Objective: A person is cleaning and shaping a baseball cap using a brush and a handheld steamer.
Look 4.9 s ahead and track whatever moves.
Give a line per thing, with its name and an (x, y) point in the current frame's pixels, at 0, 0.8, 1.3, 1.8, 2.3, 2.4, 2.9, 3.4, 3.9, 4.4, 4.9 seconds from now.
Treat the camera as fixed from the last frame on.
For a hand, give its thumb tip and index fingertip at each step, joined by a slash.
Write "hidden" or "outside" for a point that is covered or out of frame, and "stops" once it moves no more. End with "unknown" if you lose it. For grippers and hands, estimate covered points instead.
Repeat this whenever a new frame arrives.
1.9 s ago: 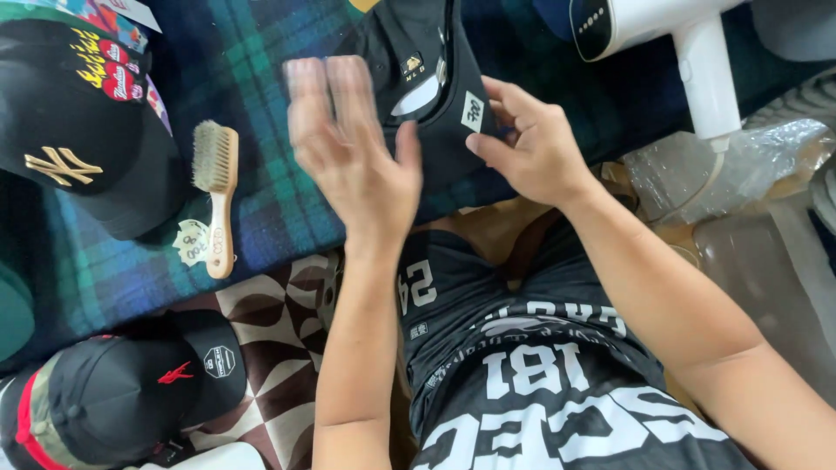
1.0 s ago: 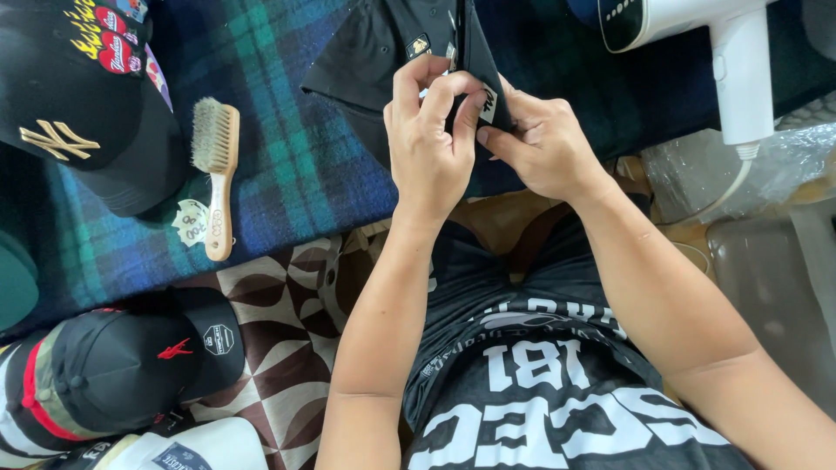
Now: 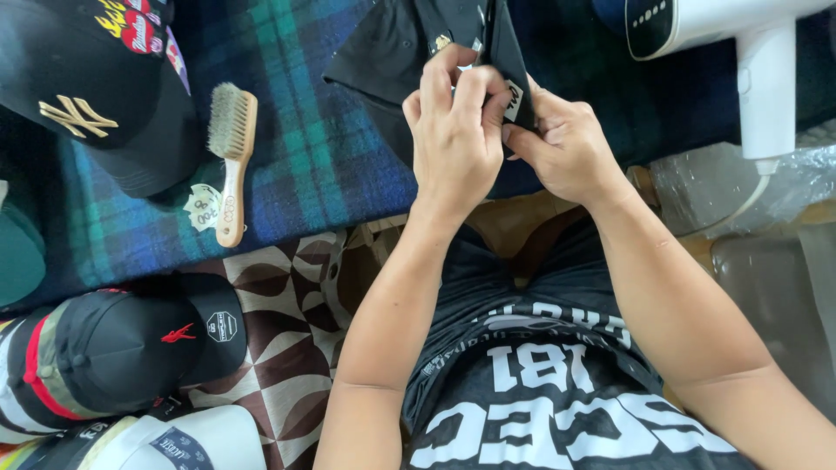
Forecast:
black MLB baseball cap: (421, 63) (421, 62) (420, 63) (419, 66) (421, 67) (428, 65) (441, 66) (446, 63) (438, 75) (447, 57) (500, 63)
small white price sticker: (512, 99) (512, 91) (506, 97) (507, 97) (511, 104) (502, 133) (159, 180) (212, 192) stops
white handheld steamer: (721, 23) (721, 23) (721, 23) (721, 23) (721, 23) (721, 23) (721, 23) (721, 23) (721, 23) (721, 23) (772, 32)
left hand: (506, 94)/(502, 88) (498, 72)/(497, 62) (500, 83)/(493, 64) (497, 78)/(498, 70) (500, 114)/(502, 100) (492, 136)/(489, 131) (142, 181)/(147, 195) (184, 184)/(105, 178) (286, 92)/(356, 63) (391, 77)/(393, 29) (439, 45)/(428, 11)
right hand: (508, 136)/(500, 73) (504, 144)/(499, 75) (505, 143)/(496, 69) (501, 142)/(495, 76) (498, 134)/(491, 73) (503, 126)/(495, 84) (498, 121)/(491, 62) (500, 119)/(497, 77) (527, 98)/(526, 95) (716, 76)/(802, 38) (734, 143)/(751, 88)

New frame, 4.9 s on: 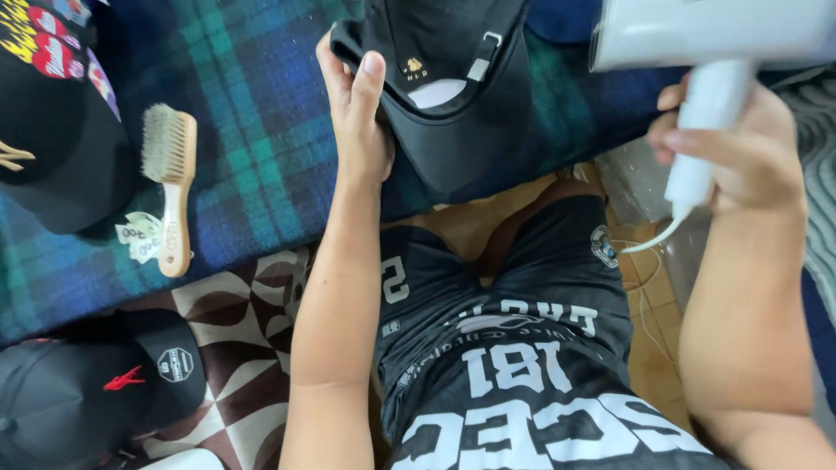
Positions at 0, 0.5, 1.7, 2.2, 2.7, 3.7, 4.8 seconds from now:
black MLB baseball cap: (441, 78) (461, 102) (462, 114) (453, 114) (457, 114) (447, 125) (449, 127)
white handheld steamer: (705, 33) (647, 145) (552, 183) (557, 150) (545, 207) (554, 204) (516, 233)
left hand: (373, 65)/(358, 28) (436, 117)/(399, 64) (450, 141)/(406, 93) (442, 140)/(403, 82) (439, 140)/(401, 86) (389, 167)/(386, 143) (394, 167)/(379, 158)
right hand: (679, 140)/(688, 84) (621, 222)/(627, 209) (578, 241)/(588, 217) (584, 201)/(595, 186) (569, 266)/(582, 236) (556, 256)/(588, 210) (533, 297)/(526, 268)

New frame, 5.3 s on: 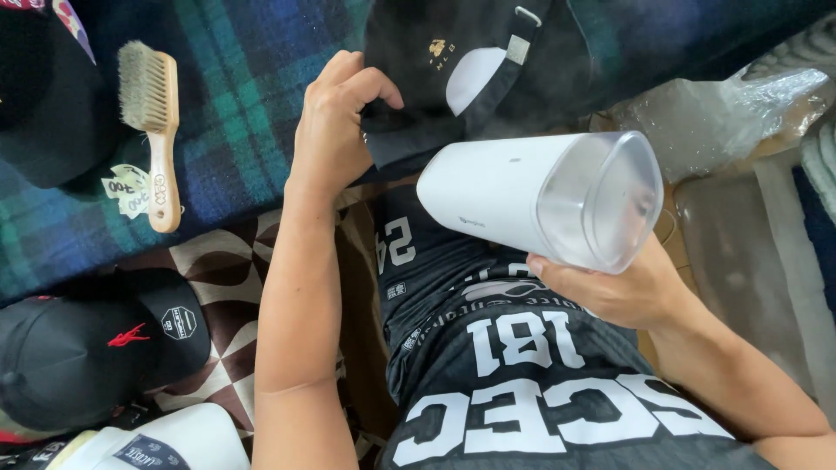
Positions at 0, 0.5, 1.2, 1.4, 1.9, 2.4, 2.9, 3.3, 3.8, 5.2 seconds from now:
white handheld steamer: (542, 196) (595, 178) (601, 177) (569, 190) (598, 182) (611, 181) (584, 188) (602, 186) (605, 197) (603, 139)
left hand: (397, 115)/(391, 107) (391, 121)/(390, 106) (389, 123)/(388, 108) (375, 124)/(389, 108) (389, 125)/(389, 109) (379, 127)/(388, 109) (379, 127)/(388, 109) (390, 124)/(391, 109) (392, 121)/(389, 107) (413, 131)/(394, 116)
right hand: (542, 267)/(544, 225) (590, 254)/(585, 220) (598, 247)/(600, 197) (573, 258)/(575, 219) (592, 247)/(596, 202) (603, 243)/(618, 189) (583, 250)/(589, 203) (598, 244)/(622, 184) (591, 235)/(614, 200) (593, 201)/(630, 153)

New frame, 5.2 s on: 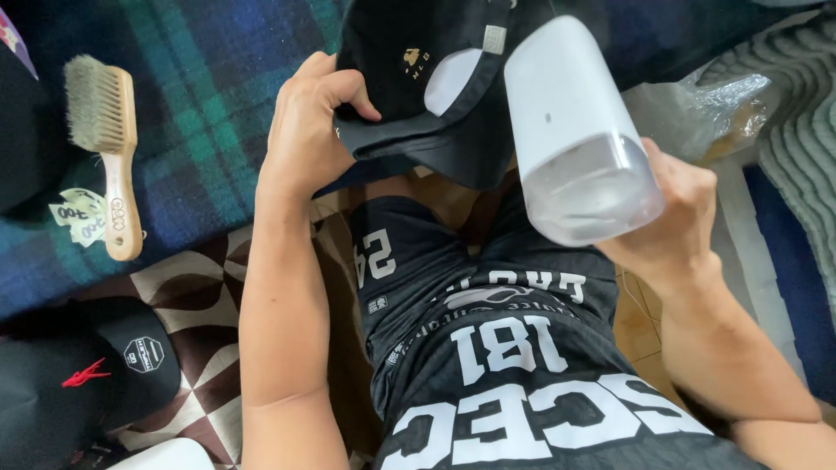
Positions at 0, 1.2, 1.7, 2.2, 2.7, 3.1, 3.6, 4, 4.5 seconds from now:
black MLB baseball cap: (441, 78) (449, 82) (449, 83) (451, 79) (447, 77) (439, 69) (453, 75) stops
white handheld steamer: (577, 133) (583, 179) (594, 157) (544, 189) (627, 162) (635, 74) (614, 146) (588, 175) (571, 179)
left hand: (386, 134)/(366, 120) (361, 133)/(364, 119) (350, 130)/(363, 118) (345, 128)/(361, 120) (366, 124)/(363, 112) (401, 129)/(358, 106) (392, 128)/(391, 99) (363, 126)/(392, 101) (349, 129)/(389, 98)
right hand: (571, 196)/(605, 146) (576, 244)/(588, 194) (583, 237)/(580, 196) (555, 262)/(560, 203) (611, 219)/(654, 165) (614, 147)/(633, 108) (599, 205)/(642, 158) (584, 239)/(614, 184) (575, 266)/(568, 209)

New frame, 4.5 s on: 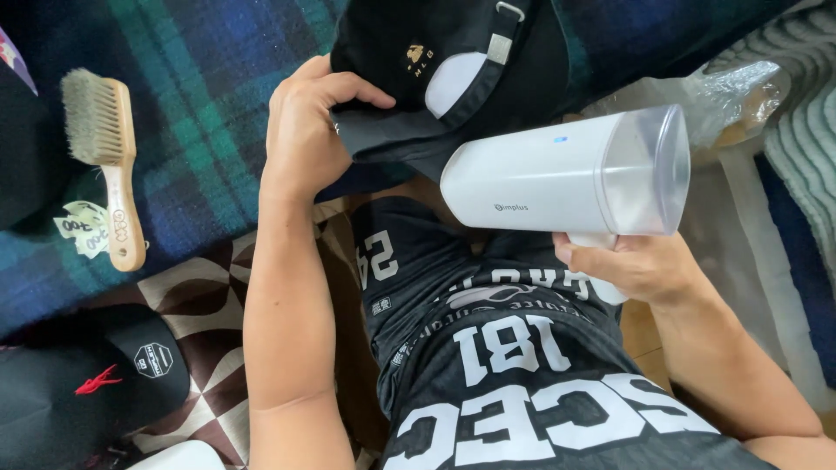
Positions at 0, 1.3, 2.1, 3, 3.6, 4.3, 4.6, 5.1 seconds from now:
white handheld steamer: (570, 175) (587, 171) (609, 120) (602, 160) (553, 185) (589, 137) (596, 162) (626, 84)
left hand: (344, 128)/(383, 96) (356, 128)/(383, 94) (389, 126)/(389, 103) (348, 139)/(380, 105) (360, 143)/(379, 103) (366, 130)/(381, 101) (348, 132)/(383, 97) (383, 121)/(387, 105)
right hand: (575, 262)/(567, 205) (590, 234)/(604, 198) (598, 186)/(629, 154) (588, 232)/(593, 192) (561, 259)/(567, 233) (578, 196)/(610, 145) (591, 226)/(620, 204) (605, 153)/(647, 116)

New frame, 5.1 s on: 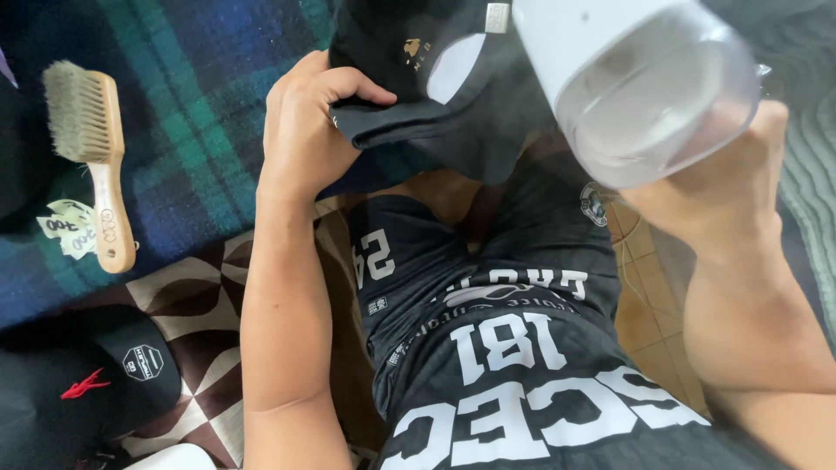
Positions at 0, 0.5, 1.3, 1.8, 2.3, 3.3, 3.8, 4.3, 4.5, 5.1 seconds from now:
white handheld steamer: (630, 72) (595, 160) (550, 181) (600, 171) (610, 126) (609, 118) (561, 169) (609, 162) (566, 169) (542, 174)
left hand: (380, 115)/(384, 98) (373, 120)/(377, 94) (353, 122)/(375, 93) (364, 121)/(377, 92) (372, 121)/(381, 97) (378, 111)/(380, 94) (352, 125)/(374, 98) (365, 123)/(376, 95) (364, 123)/(375, 95) (357, 126)/(376, 95)
right hand: (609, 143)/(651, 104) (587, 231)/(605, 183) (562, 255)/(572, 198) (604, 229)/(634, 173) (585, 193)/(623, 145) (594, 184)/(628, 137) (558, 254)/(555, 209) (599, 238)/(603, 211) (569, 243)/(568, 192) (556, 249)/(574, 186)

